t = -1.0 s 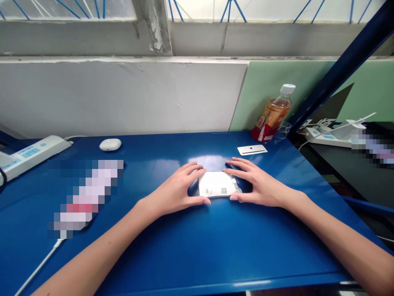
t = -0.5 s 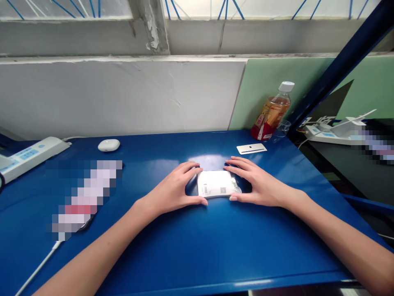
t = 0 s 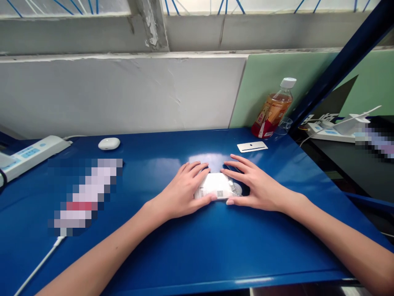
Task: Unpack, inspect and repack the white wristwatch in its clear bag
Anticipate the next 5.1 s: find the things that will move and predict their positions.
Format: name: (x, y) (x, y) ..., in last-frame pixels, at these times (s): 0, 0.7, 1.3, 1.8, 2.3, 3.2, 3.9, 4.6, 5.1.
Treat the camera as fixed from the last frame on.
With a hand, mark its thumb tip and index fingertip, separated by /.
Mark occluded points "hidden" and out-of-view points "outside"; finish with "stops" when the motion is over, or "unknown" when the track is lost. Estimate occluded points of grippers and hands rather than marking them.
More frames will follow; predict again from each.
white wristwatch: hidden hidden hidden hidden hidden (233, 176) (242, 163) (256, 173) (237, 158)
clear plastic bag with white card: (217, 187) (216, 185) (218, 185) (214, 181) (215, 182) (213, 178) (204, 171) (213, 180) (194, 173)
left hand: (214, 198)/(212, 171) (215, 197)/(214, 172) (216, 198)/(215, 173) (209, 192)/(207, 165) (214, 195)/(212, 172) (212, 191)/(209, 169) (204, 184)/(200, 160) (215, 194)/(206, 159) (241, 171)/(240, 184)
right hand: (228, 202)/(221, 172) (236, 186)/(223, 182) (241, 183)/(229, 178) (237, 175)/(229, 174) (229, 186)/(222, 177) (233, 186)/(226, 173) (243, 166)/(240, 156) (261, 151)/(253, 156) (234, 133)/(225, 141)

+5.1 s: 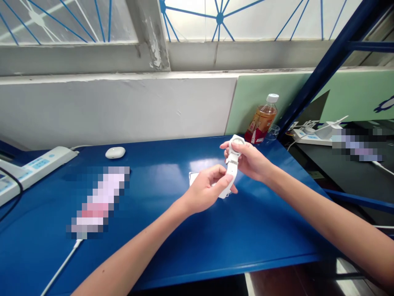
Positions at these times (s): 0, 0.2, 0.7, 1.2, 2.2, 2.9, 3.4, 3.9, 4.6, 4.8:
white wristwatch: (232, 164) (217, 162) (215, 165) (215, 169) (214, 168) (214, 167) (215, 165) (217, 167) stops
left hand: (235, 175)/(235, 186) (223, 167)/(231, 179) (223, 169)/(230, 179) (221, 170)/(231, 179) (220, 171)/(232, 179) (220, 168)/(228, 177) (219, 164)/(226, 175) (227, 170)/(230, 180) stops
right hand: (228, 144)/(222, 149) (214, 132)/(205, 144) (212, 135)/(193, 150) (208, 142)/(193, 154) (215, 133)/(193, 152) (211, 139)/(196, 149) (210, 136)/(203, 145) (208, 150)/(194, 147) (211, 144)/(195, 150) (211, 144)/(195, 150)

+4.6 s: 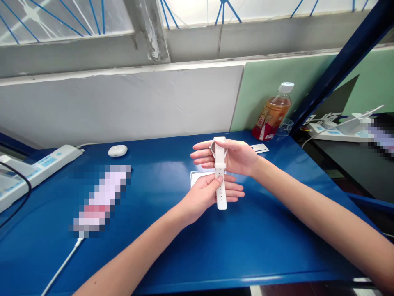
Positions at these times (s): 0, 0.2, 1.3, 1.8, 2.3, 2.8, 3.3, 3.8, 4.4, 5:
left hand: (229, 173)/(238, 180) (229, 174)/(237, 182) (230, 177)/(238, 181) (228, 178)/(235, 181) (231, 177)/(231, 188) (226, 169)/(242, 185) (231, 171)/(239, 184) (230, 171)/(240, 188) (230, 174)/(241, 191) (225, 175)/(241, 184)
right hand: (213, 142)/(196, 149) (213, 142)/(195, 148) (212, 161)/(194, 150) (216, 135)/(194, 149) (212, 134)/(205, 150) (209, 154)/(192, 149) (209, 155)/(192, 150) (209, 148)/(193, 149) (210, 138)/(191, 156) (212, 137)/(193, 153)

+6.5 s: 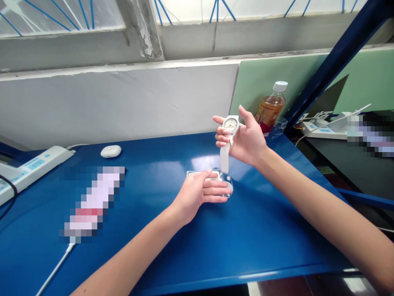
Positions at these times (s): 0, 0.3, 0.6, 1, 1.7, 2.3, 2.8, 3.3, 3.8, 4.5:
white wristwatch: (228, 140) (221, 146) (213, 168) (209, 164) (216, 166) (211, 160) (218, 169) (227, 173) (234, 172) (230, 175)
clear plastic bag with white card: (206, 175) (206, 175) (206, 175) (206, 175) (206, 175) (206, 175) (206, 175) (213, 185) stops
left hand: (213, 170)/(221, 176) (223, 166)/(230, 171) (227, 178)/(231, 173) (227, 175)/(225, 182) (228, 174)/(233, 181) (222, 167)/(225, 172) (207, 175)/(211, 162) (218, 187)/(219, 165) (218, 192)/(217, 172) (217, 194)/(219, 174)
right hand: (239, 104)/(214, 116) (226, 110)/(196, 131) (204, 144)/(187, 155) (200, 147)/(195, 171) (221, 115)/(186, 142) (215, 116)/(194, 134) (235, 160)/(223, 153) (236, 173)/(229, 168) (242, 168)/(239, 171) (232, 174)/(229, 171)

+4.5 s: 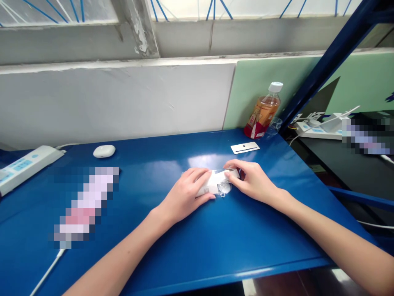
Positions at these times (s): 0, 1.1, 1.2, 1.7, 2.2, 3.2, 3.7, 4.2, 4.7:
left hand: (213, 195)/(215, 174) (209, 198)/(207, 172) (208, 198)/(206, 173) (210, 197)/(206, 173) (210, 196)/(207, 171) (211, 194)/(206, 168) (211, 191)/(206, 170) stops
right hand: (228, 174)/(225, 172) (230, 184)/(224, 177) (231, 183)/(226, 175) (229, 184)/(223, 178) (229, 177)/(223, 172) (226, 189)/(217, 164) (232, 174)/(225, 166) (225, 190)/(215, 181) (221, 199)/(213, 180)

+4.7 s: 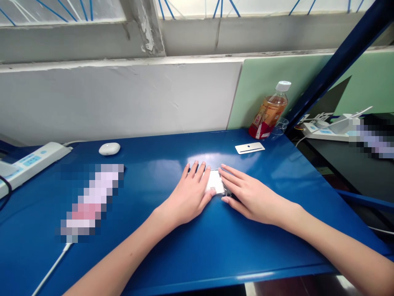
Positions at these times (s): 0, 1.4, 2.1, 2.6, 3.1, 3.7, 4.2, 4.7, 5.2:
white wristwatch: hidden hidden (229, 177) (229, 183) (226, 183) (224, 180) stops
clear plastic bag with white card: (215, 183) (220, 183) (228, 181) (229, 187) (226, 188) (224, 185) stops
left hand: (215, 192)/(211, 170) (218, 195)/(223, 171) (203, 177)/(205, 180) (203, 176)/(206, 174) (218, 201)/(217, 170) (217, 197)/(215, 169) (218, 204)/(215, 165) (219, 206)/(215, 168) (220, 206)/(215, 168)
right hand: (225, 199)/(217, 180) (238, 176)/(234, 175) (237, 162)/(234, 162) (236, 168)/(232, 163) (230, 196)/(222, 166) (229, 198)/(223, 163) (234, 202)/(226, 161) (233, 205)/(224, 164) (232, 205)/(223, 165)

